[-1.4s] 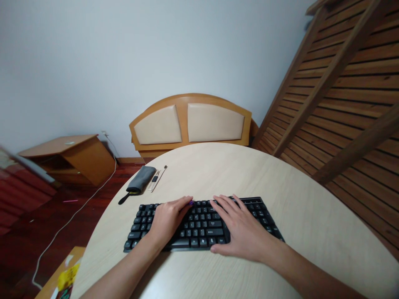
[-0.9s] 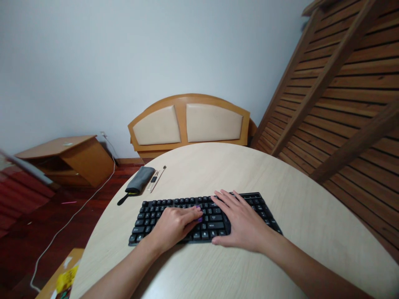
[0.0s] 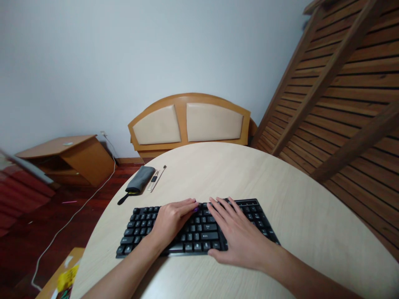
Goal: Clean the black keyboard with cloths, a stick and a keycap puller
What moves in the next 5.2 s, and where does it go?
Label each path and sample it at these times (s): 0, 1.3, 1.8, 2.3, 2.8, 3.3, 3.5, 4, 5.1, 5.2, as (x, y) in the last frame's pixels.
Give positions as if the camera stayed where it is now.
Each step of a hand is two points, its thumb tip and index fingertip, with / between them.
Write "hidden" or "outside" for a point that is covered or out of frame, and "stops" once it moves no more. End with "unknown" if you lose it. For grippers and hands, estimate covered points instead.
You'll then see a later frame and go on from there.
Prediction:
black keyboard: (198, 228) (190, 229) (190, 222) (190, 219) (179, 228) (179, 225) (180, 222) stops
purple cloth: (196, 208) (191, 204) (200, 223) (204, 236) (196, 207) (199, 217) (199, 225) (200, 230) (201, 239) (199, 240)
left hand: (193, 210)/(199, 205) (191, 206)/(195, 199) (204, 232)/(211, 228) (202, 242)/(211, 238) (194, 207)/(198, 203) (198, 222)/(206, 219) (201, 233)/(208, 230) (200, 231)/(207, 227) (202, 248)/(209, 245) (201, 246)/(208, 243)
right hand: (213, 253)/(206, 207) (213, 252)/(205, 209) (209, 247)/(208, 201) (217, 242)/(212, 200) (213, 254)/(204, 212) (214, 249)/(205, 208) (216, 244)/(207, 206) (218, 240)/(210, 201) (220, 239)/(210, 199) (222, 239)/(212, 198)

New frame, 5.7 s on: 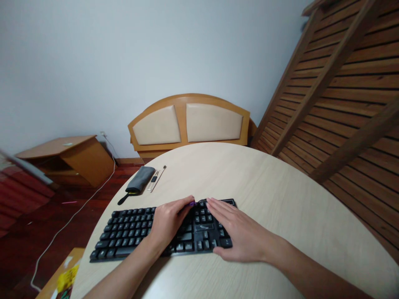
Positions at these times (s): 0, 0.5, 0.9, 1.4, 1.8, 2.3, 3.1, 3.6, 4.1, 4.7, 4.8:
black keyboard: (170, 230) (167, 232) (166, 231) (163, 233) (159, 237) (160, 235) (171, 222) stops
purple cloth: (191, 203) (198, 216) (197, 216) (199, 212) (202, 232) (202, 206) (205, 236) (204, 245) (208, 240) (228, 201) (227, 200)
left hand: (191, 206)/(195, 200) (197, 221)/(202, 218) (194, 219)/(200, 215) (200, 218)/(203, 213) (201, 236)/(207, 232) (200, 211)/(205, 206) (204, 245)/(211, 243) (204, 248)/(210, 246) (209, 244)/(217, 242) (210, 237)/(207, 205) (212, 241)/(208, 207)
right hand: (220, 252)/(206, 206) (216, 253)/(208, 202) (216, 253)/(207, 203) (213, 254)/(205, 203) (218, 259)/(206, 202) (212, 256)/(205, 201) (217, 242)/(210, 195) (221, 246)/(209, 195) (220, 245)/(207, 202) (225, 195)/(223, 190) (226, 197)/(223, 188)

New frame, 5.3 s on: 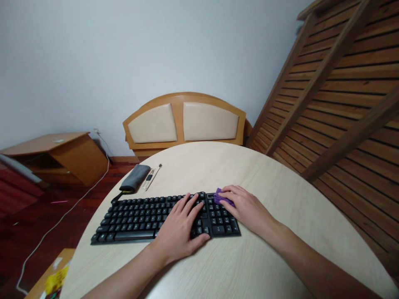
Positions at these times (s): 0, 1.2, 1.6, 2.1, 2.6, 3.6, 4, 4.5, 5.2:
purple cloth: (222, 198) (212, 208) (217, 235) (217, 213) (218, 235) (229, 229) (230, 210) (232, 209) (235, 208)
right hand: (221, 200)/(217, 197) (215, 211)/(208, 208) (220, 235)/(222, 239) (220, 214)/(215, 215) (223, 238)/(227, 243) (235, 232)/(231, 239) (231, 212)/(224, 211) (234, 213)/(226, 212) (232, 202)/(230, 200)

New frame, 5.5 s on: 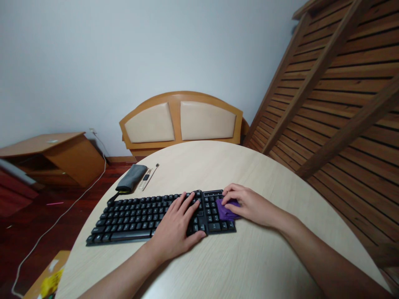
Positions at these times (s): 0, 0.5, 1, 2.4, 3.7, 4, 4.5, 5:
purple cloth: (227, 209) (223, 211) (218, 200) (221, 217) (213, 208) (213, 226) (206, 199) (208, 225)
right hand: (225, 206)/(223, 207) (225, 215)/(219, 214) (225, 203)/(220, 204) (227, 221)/(225, 226) (216, 214)/(211, 214) (218, 231)/(217, 235) (212, 202)/(202, 199) (210, 234)/(208, 234)

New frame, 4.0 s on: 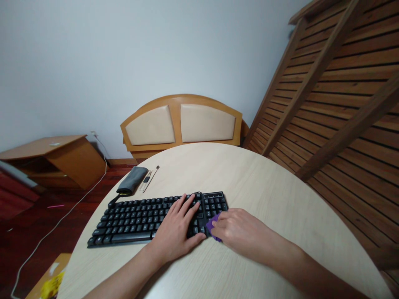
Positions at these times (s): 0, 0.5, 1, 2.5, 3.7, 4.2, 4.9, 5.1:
black keyboard: (164, 218) (164, 218) (165, 219) (163, 219) (192, 219) stops
purple cloth: (213, 228) (206, 200) (208, 227) (230, 224) (234, 196) (225, 198) (218, 195) (221, 203)
right hand: (218, 233)/(217, 237) (212, 204)/(202, 201) (211, 235)/(208, 236) (237, 230)/(224, 227) (240, 198)/(232, 194) (229, 203)/(221, 200) (221, 199)/(214, 197) (225, 209)/(218, 207)

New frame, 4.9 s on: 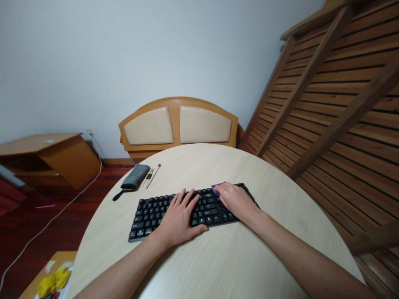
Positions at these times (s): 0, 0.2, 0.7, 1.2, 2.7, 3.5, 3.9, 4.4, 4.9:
black keyboard: (195, 209) (195, 210) (195, 210) (195, 210) (198, 210) (227, 200) stops
purple cloth: (218, 189) (220, 196) (212, 190) (227, 211) (214, 214) (222, 182) (228, 194) (222, 195) (216, 194)
right hand: (220, 193)/(214, 192) (224, 201)/(217, 200) (217, 191)/(211, 190) (232, 217)/(223, 213) (220, 219)/(210, 217) (229, 185)/(223, 184) (234, 201)/(222, 197) (228, 198)/(218, 194) (222, 203)/(212, 200)

